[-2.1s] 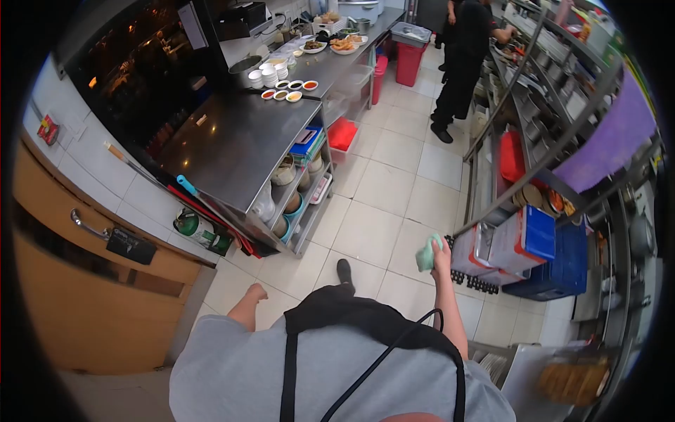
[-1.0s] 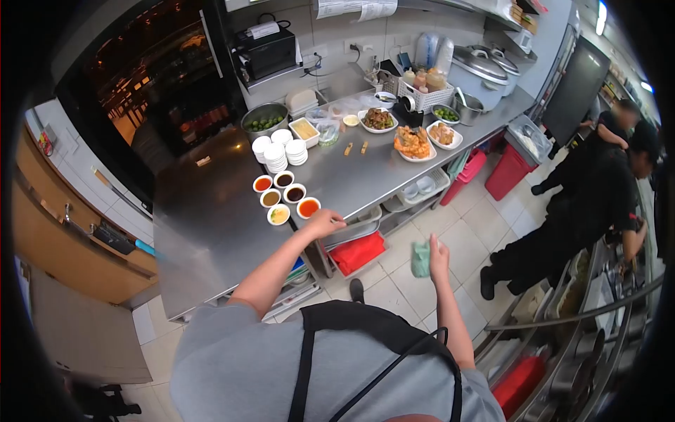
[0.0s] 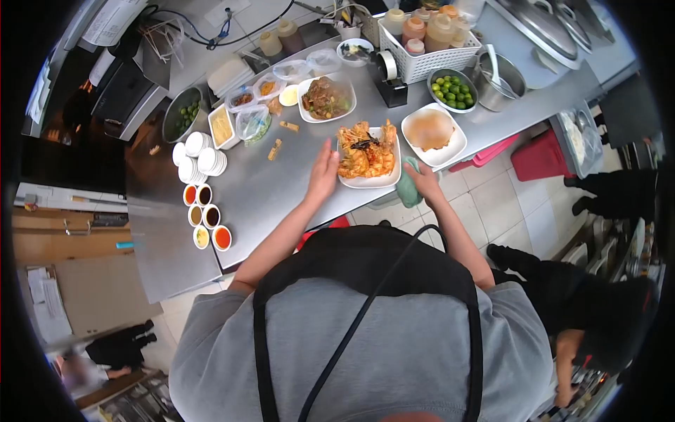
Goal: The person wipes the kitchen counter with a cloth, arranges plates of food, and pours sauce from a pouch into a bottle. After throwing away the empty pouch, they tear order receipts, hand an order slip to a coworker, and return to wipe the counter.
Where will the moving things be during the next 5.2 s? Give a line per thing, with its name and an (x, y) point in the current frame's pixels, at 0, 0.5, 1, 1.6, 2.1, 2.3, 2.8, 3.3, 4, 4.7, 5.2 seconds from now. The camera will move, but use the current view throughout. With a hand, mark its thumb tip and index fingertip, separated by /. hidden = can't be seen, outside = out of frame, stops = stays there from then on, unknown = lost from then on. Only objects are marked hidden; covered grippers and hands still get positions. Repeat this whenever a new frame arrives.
green cloth: (408, 185) (404, 184) (409, 181) (410, 181) (412, 179) (409, 179) (415, 179) (463, 193) (466, 154) (394, 177) (370, 145)
white plate of fried shrimp: (368, 154) (371, 154) (370, 155) (371, 154) (373, 155) (371, 155) (369, 156) (364, 157) (368, 156) (262, 190) (241, 176)
white plate of sliced pork: (433, 134) (433, 134) (433, 134) (433, 134) (433, 134) (433, 134) (433, 134) (433, 134) (431, 134) (340, 153) (289, 151)
left hand: (334, 153)/(325, 139) (355, 152)/(335, 137) (350, 156)/(333, 140) (344, 154)/(336, 143) unknown
right hand: (406, 166)/(405, 165) (400, 161)/(401, 158) (401, 161)/(401, 159) (400, 162)/(403, 158) (401, 162)/(405, 154) (399, 160)/(402, 143) (406, 163)/(410, 148) (453, 183)/(459, 170) (468, 140)/(470, 139) (376, 156)/(375, 151) (353, 130)/(364, 121)

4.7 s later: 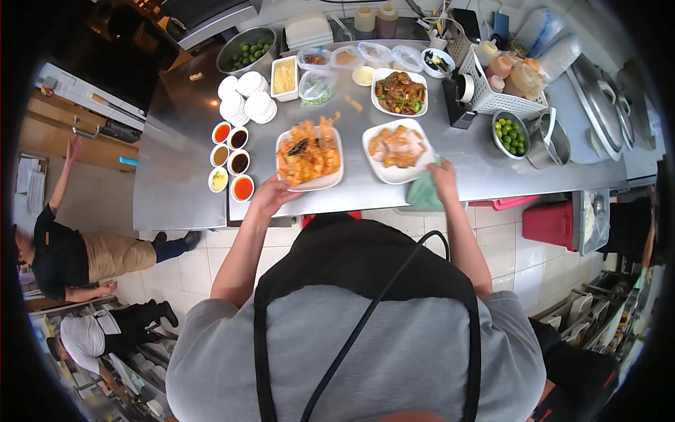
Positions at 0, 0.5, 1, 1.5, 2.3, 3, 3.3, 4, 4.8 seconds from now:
green cloth: (425, 191) (414, 153) (364, 199) (394, 176) (431, 167) stops
white plate of fried shrimp: (309, 155) (288, 133) stops
white plate of sliced pork: (399, 150) (351, 129) stops
white order slip: hidden hidden hidden hidden hidden outside outside (388, 38) outside
white order slip: hidden hidden hidden hidden hidden hidden hidden outside (321, 111)
left hand: (290, 185)/(296, 171) (265, 158)/(265, 151) (221, 143)/(221, 134) (173, 29)/(176, 23) outside outside outside outside (323, 119)/(326, 102)
right hand: (430, 166)/(429, 161) (421, 133)/(431, 130) (354, 202)/(354, 175) (389, 169)/(390, 165) (332, 91)/(332, 61) outside outside (416, 43)/(393, 20) unknown

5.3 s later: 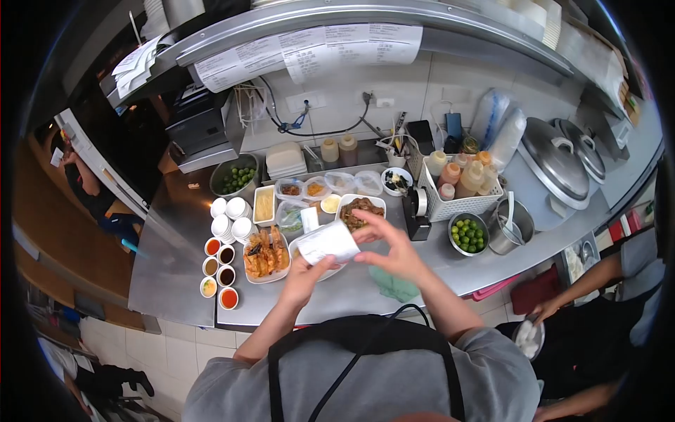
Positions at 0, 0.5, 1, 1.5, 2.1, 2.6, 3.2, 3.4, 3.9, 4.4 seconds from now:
white order slip: (328, 244) (348, 258) (361, 262) (425, 288) hidden hidden hidden hidden hidden hidden
white order slip: (309, 219) (349, 217) (350, 230) (433, 315) hidden hidden hidden hidden hidden outside
left hand: (331, 258)/(334, 242) (331, 222)/(355, 226) (335, 225)/(351, 230) (413, 309)/(420, 314) unknown
right hand: (362, 250)/(360, 212) (367, 265)/(370, 239) (370, 257)/(375, 247) (444, 319)/(446, 313) unknown

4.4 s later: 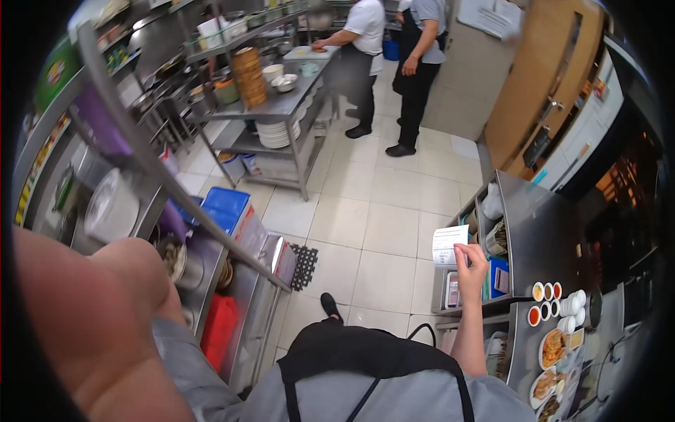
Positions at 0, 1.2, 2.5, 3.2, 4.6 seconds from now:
white order slip: (450, 246) (392, 52) hidden hidden hidden
right hand: (457, 249)/(458, 246) (400, 54)/(397, 52) (293, 118)/(291, 119) (340, 228)/(335, 234) outside

